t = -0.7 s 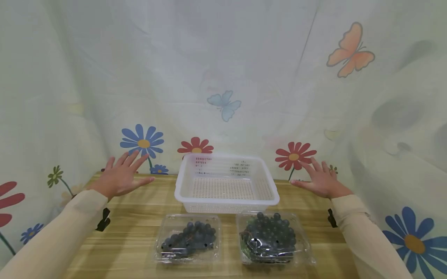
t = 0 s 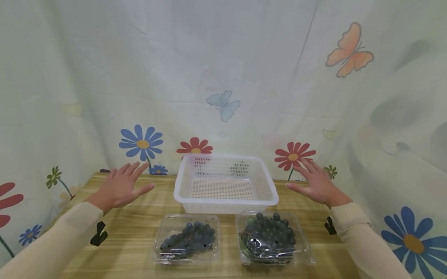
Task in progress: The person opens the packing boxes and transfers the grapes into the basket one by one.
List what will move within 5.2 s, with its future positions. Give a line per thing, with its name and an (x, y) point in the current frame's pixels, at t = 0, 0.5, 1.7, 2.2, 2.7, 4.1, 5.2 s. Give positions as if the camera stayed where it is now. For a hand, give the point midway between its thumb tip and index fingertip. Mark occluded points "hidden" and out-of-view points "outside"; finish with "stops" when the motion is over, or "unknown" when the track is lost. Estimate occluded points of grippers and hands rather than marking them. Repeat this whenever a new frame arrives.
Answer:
left hand: (148, 174) (150, 179) (153, 212) (152, 223) (155, 227) (160, 227) (159, 230)
right hand: (285, 175) (277, 180) (246, 204) (232, 214) (217, 225) (202, 246) (192, 249)

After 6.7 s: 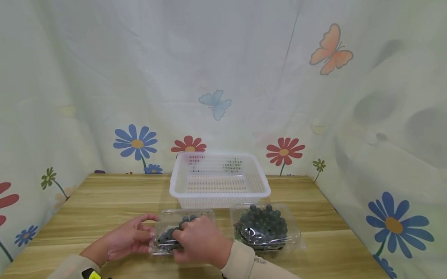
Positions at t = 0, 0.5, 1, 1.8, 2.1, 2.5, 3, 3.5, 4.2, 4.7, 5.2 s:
right hand: (176, 243) (174, 243) (172, 243) (174, 241) (174, 236) (174, 236) (186, 236) (196, 236) (202, 235) (199, 232) (196, 227)

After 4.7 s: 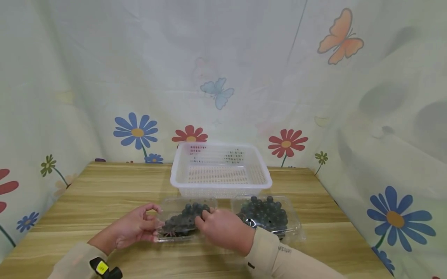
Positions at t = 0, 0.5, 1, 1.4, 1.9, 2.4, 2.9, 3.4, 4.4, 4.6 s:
clear plastic clamshell box: (186, 219) (186, 219) (183, 222) (184, 222) (184, 228) (185, 228) (184, 227) (183, 227) (179, 228) (179, 228)
small bunch of dark grapes: (186, 222) (186, 222) (184, 227) (182, 230) (177, 234) (171, 232) (168, 230) (168, 229) (160, 228) (159, 228)
left hand: (160, 216) (160, 216) (157, 215) (158, 210) (163, 206) (166, 202) (166, 200) (158, 199) (140, 216) (139, 216)
right hand: (200, 223) (197, 218) (196, 210) (199, 207) (208, 204) (216, 212) (221, 219) (221, 220) (219, 223) (218, 224)

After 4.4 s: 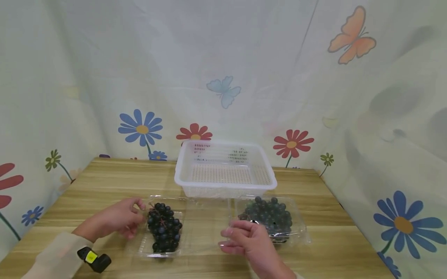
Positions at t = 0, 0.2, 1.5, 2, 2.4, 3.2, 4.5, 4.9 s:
right hand: (223, 224) (222, 224) (214, 220) (188, 210) (176, 206) (163, 210) (151, 225) (151, 225)

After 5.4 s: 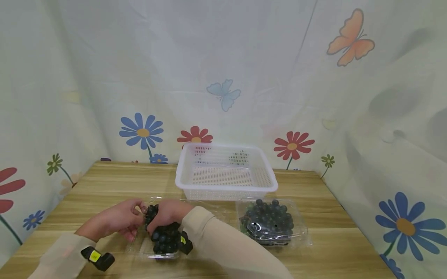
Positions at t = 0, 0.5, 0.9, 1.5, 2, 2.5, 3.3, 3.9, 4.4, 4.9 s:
small bunch of dark grapes: (164, 230) (163, 227) (163, 222) (171, 202) (183, 184) (194, 167) (205, 158) (203, 161) (204, 163) (207, 168)
right hand: (152, 224) (153, 216) (153, 212) (160, 193) (173, 173) (187, 156) (202, 146) (203, 152) (205, 156) (206, 162)

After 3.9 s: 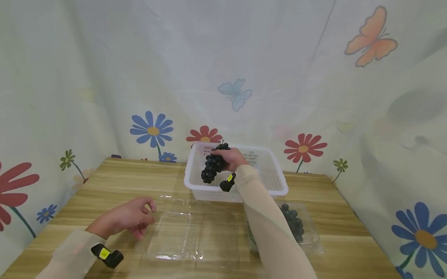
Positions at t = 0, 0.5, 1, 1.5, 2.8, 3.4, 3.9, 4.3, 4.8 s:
clear plastic clamshell box: (190, 231) (190, 231) (189, 231) (189, 231) (187, 232) (184, 231) (181, 231) (178, 231) (177, 231)
small bunch of dark grapes: (214, 163) (214, 165) (218, 170) (224, 178) stops
left hand: (154, 215) (153, 216) (153, 216) (153, 216) (152, 215) (148, 215) (145, 215) (142, 215) (140, 215)
right hand: (212, 152) (214, 156) (215, 162) (217, 164) (215, 167) (213, 200) (212, 214) (212, 213) (213, 208)

